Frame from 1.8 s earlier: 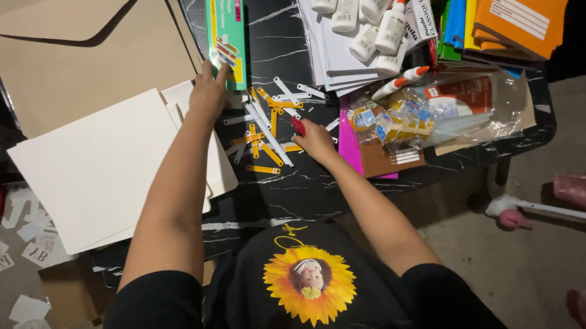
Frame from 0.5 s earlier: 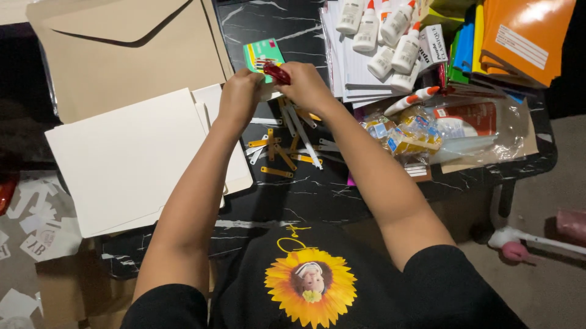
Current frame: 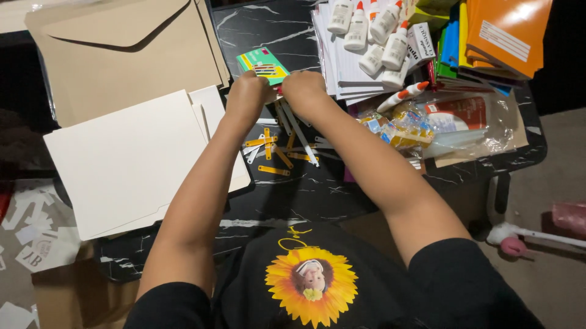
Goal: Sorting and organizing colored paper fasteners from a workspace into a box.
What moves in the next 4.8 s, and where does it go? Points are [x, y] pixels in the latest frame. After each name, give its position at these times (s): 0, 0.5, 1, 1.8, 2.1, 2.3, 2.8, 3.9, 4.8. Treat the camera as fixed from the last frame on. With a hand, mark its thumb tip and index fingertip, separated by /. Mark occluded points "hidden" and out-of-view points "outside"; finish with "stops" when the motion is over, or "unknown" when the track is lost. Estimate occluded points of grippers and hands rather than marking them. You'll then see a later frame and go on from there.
green paper fastener box: [263, 68] [259, 69] [260, 65] [270, 67] [273, 70] [272, 69] [277, 60] [255, 74] [255, 74]
bunch of red paper fasteners: [278, 90] [278, 89] [276, 85] [273, 77] [274, 68] hidden hidden hidden hidden
left hand: [272, 91]/[266, 89] [278, 93]/[271, 89] [278, 82]/[272, 79] [263, 75]/[269, 66] [262, 72]/[265, 66] [260, 69]/[264, 67] [261, 53]/[261, 55] [257, 138]/[259, 125] [270, 131]/[271, 122]
right hand: [296, 93]/[294, 90] [296, 86]/[298, 82] [297, 84]/[296, 77] [290, 78]/[287, 77] [290, 66]/[287, 59] [288, 79]/[284, 73] [290, 64]/[286, 54] [298, 132]/[299, 124] [310, 132]/[315, 128]

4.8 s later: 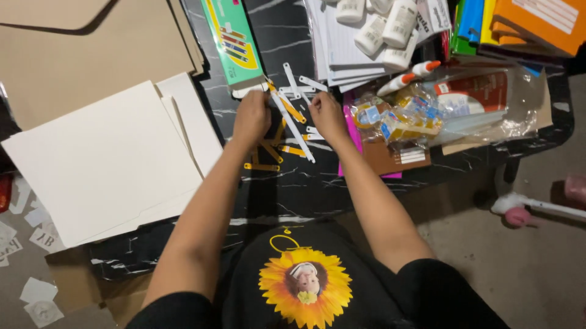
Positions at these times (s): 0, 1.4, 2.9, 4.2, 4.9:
bunch of yellow paper fasteners: [277, 137] [268, 158] [283, 148] [284, 138] [274, 103]
left hand: [264, 109]/[265, 99] [269, 120]/[266, 115] [254, 140]/[247, 136] [265, 143]/[256, 138] [275, 99]/[283, 100]
right hand: [309, 107]/[315, 102] [292, 138]/[284, 134] [322, 135]/[323, 127] [291, 121]/[285, 124] [275, 106]/[267, 110]

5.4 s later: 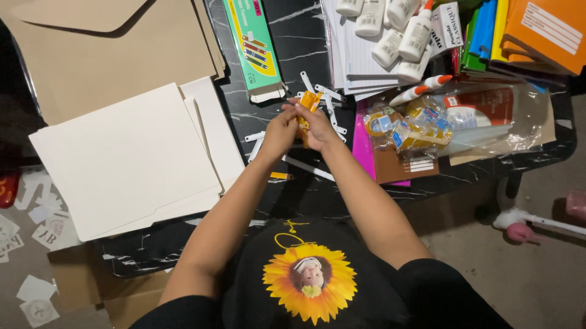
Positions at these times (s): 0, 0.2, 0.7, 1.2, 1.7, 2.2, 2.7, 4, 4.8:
bunch of yellow paper fasteners: [308, 110] [306, 113] [296, 112] [296, 116] [299, 116] [310, 110] [304, 118] [304, 113] [313, 109]
left hand: [296, 118]/[299, 111] [294, 121]/[292, 113] [284, 108]/[279, 110] [288, 110]/[281, 110] [287, 108]/[282, 106] [303, 119]/[304, 112] [275, 82]/[277, 84] [273, 131]/[272, 132] [287, 108]/[301, 102]
right hand: [299, 103]/[290, 100] [301, 102]/[289, 100] [291, 113]/[284, 109] [290, 118]/[285, 114] [304, 102]/[289, 105] [325, 94]/[293, 98] [297, 114]/[289, 115] [296, 107]/[289, 114] [296, 108]/[300, 98]

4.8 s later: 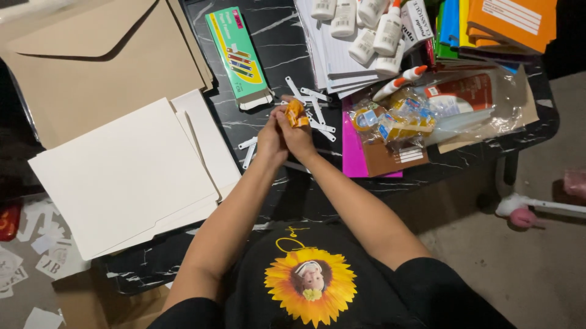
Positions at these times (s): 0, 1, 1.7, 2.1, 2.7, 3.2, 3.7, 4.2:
green paper fastener box: [237, 55] [237, 58] [236, 75] [233, 83] [239, 86] [245, 88] [241, 82] [228, 76]
bunch of yellow paper fasteners: [296, 113] [258, 102] [262, 91] [250, 88] [252, 94] [247, 95] hidden hidden
pile of short white paper fasteners: [311, 102] [311, 102] [311, 102] [311, 102] [311, 102] [311, 102] [311, 102] [284, 110]
left hand: [271, 115]/[284, 109] [234, 95]/[232, 93] [236, 98]/[236, 95] [242, 94]/[237, 93] [243, 95]/[234, 95] [231, 91]/[227, 92] [253, 114]/[235, 98] [231, 120]/[230, 102]
right hand: [278, 113]/[281, 104] [273, 99]/[272, 91] [288, 91]/[286, 90] [270, 78]/[269, 70] [268, 87]/[262, 83] [265, 91]/[261, 66] [266, 95]/[267, 83] [281, 110]/[283, 95]

